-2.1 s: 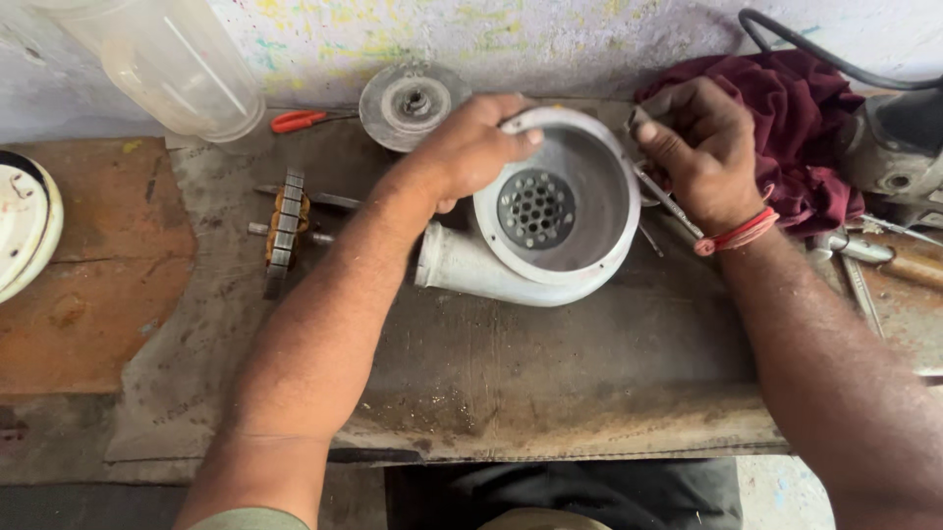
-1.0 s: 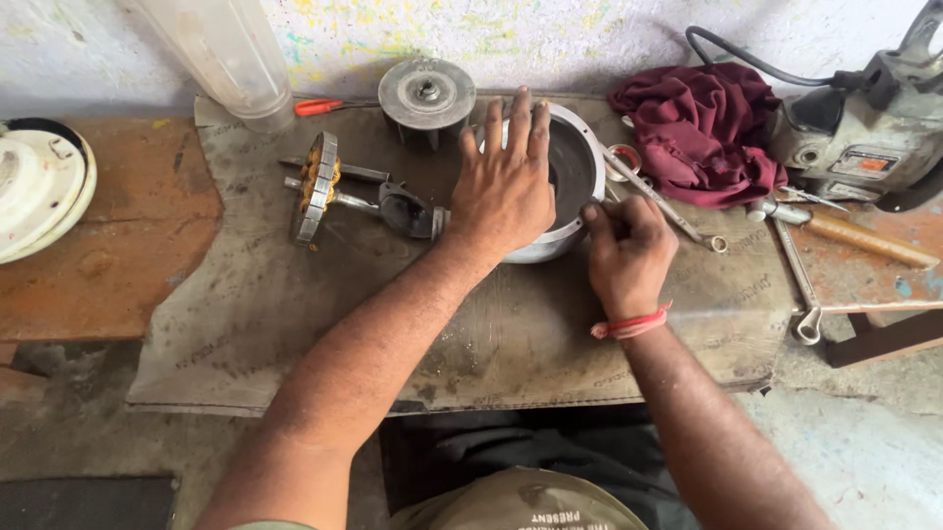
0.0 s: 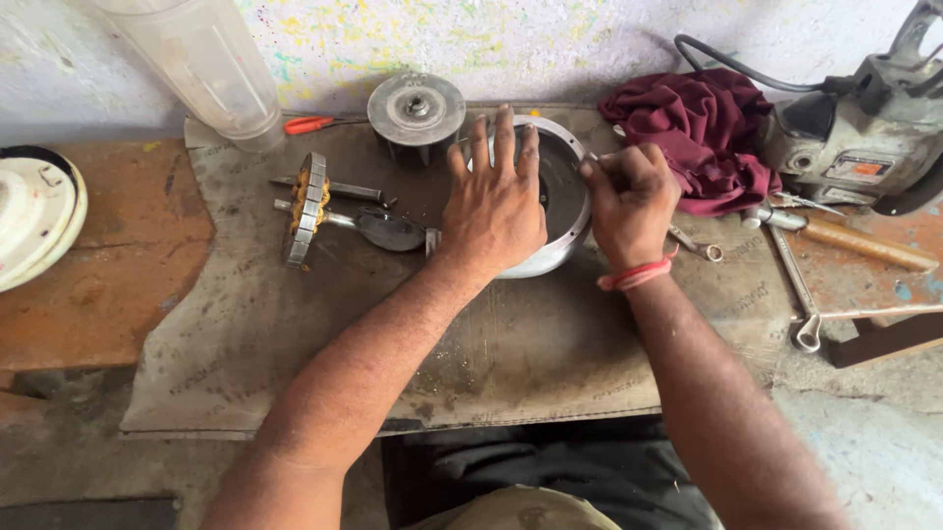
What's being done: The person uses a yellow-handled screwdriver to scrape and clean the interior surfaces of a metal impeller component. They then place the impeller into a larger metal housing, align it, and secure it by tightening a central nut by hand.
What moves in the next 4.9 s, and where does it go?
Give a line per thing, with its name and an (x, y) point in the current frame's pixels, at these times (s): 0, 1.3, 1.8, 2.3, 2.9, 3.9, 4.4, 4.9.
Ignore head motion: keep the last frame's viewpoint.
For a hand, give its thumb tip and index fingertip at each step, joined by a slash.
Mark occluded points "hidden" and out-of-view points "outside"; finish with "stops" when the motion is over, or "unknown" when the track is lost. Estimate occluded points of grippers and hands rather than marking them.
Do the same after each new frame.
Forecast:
small dark piece of sandpaper: (601, 168) (606, 152) hidden hidden (600, 208) (592, 225) stops
left hand: (529, 195)/(524, 125) (530, 204)/(543, 115) (530, 207)/(542, 117) (528, 210)/(536, 117) (532, 210)/(538, 115) (533, 215)/(536, 122) stops
right hand: (586, 169)/(608, 179) (588, 150)/(609, 155) (577, 151)/(595, 154) (581, 164)/(607, 167) (583, 207)/(603, 215) (579, 222)/(600, 231) (580, 214)/(601, 225) (586, 239)/(602, 242)

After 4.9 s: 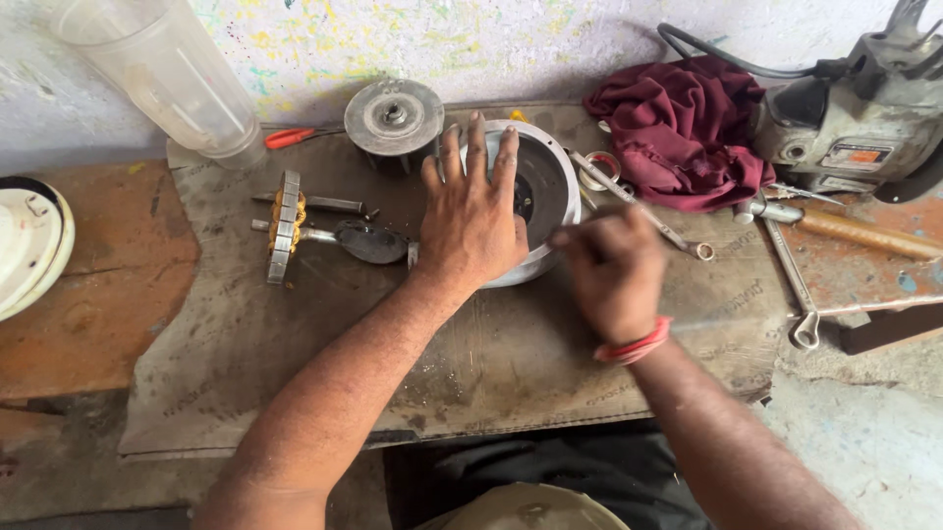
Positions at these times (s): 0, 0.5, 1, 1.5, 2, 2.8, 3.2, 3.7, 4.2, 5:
small dark piece of sandpaper: (566, 224) (564, 223) (564, 229) (573, 223) (567, 222) (560, 166) (566, 169) (567, 166) hidden hidden
left hand: (510, 214)/(506, 124) (508, 216)/(503, 125) (510, 215)/(503, 124) (511, 218)/(506, 127) (512, 217)/(506, 127) (513, 220)/(504, 131) (513, 222)/(502, 133) (513, 222)/(505, 134) (520, 224)/(510, 134) (590, 276)/(579, 179)
right hand: (565, 242)/(581, 245) (553, 221)/(574, 229) (555, 230)/(570, 233) (559, 222)/(578, 225) (558, 219)/(582, 228) (547, 163)/(567, 157) (554, 163)/(579, 168) (558, 164)/(580, 167) (562, 144)/(587, 147) (568, 113)/(518, 140)

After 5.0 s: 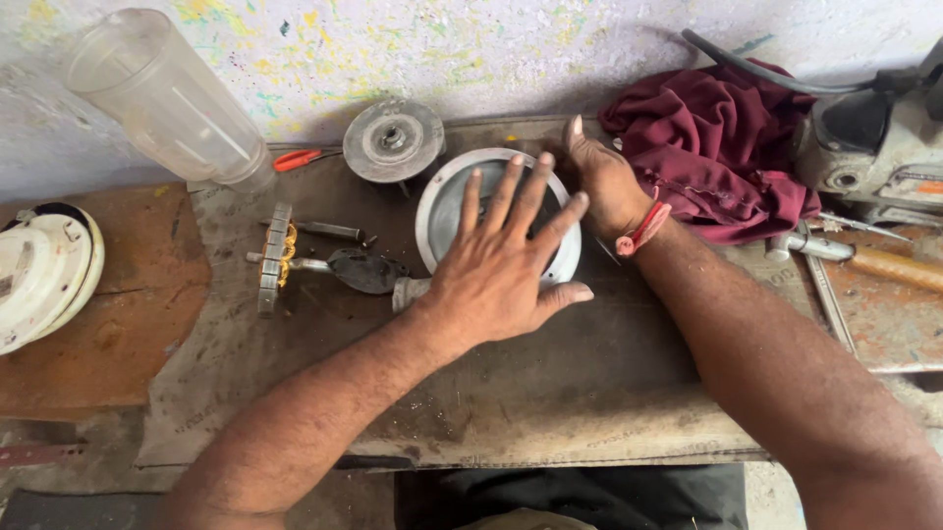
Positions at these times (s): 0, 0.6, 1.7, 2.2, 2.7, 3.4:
round aluminium blower housing with spout: (497, 231) (513, 218) (509, 221) (503, 224) (507, 222) (525, 179)
small dark piece of sandpaper: hidden hidden hidden (594, 156) (586, 140) (573, 127)
left hand: (587, 300)/(579, 198) (574, 298)/(593, 204) (524, 204)/(490, 122) (493, 173)/(469, 121) (514, 151)/(516, 124) (554, 173)/(508, 97)
right hand: (579, 124)/(533, 151) (589, 110)/(530, 140) (594, 112)/(524, 139) (580, 157)/(586, 143) (584, 152)/(594, 141) (574, 140)/(573, 121)

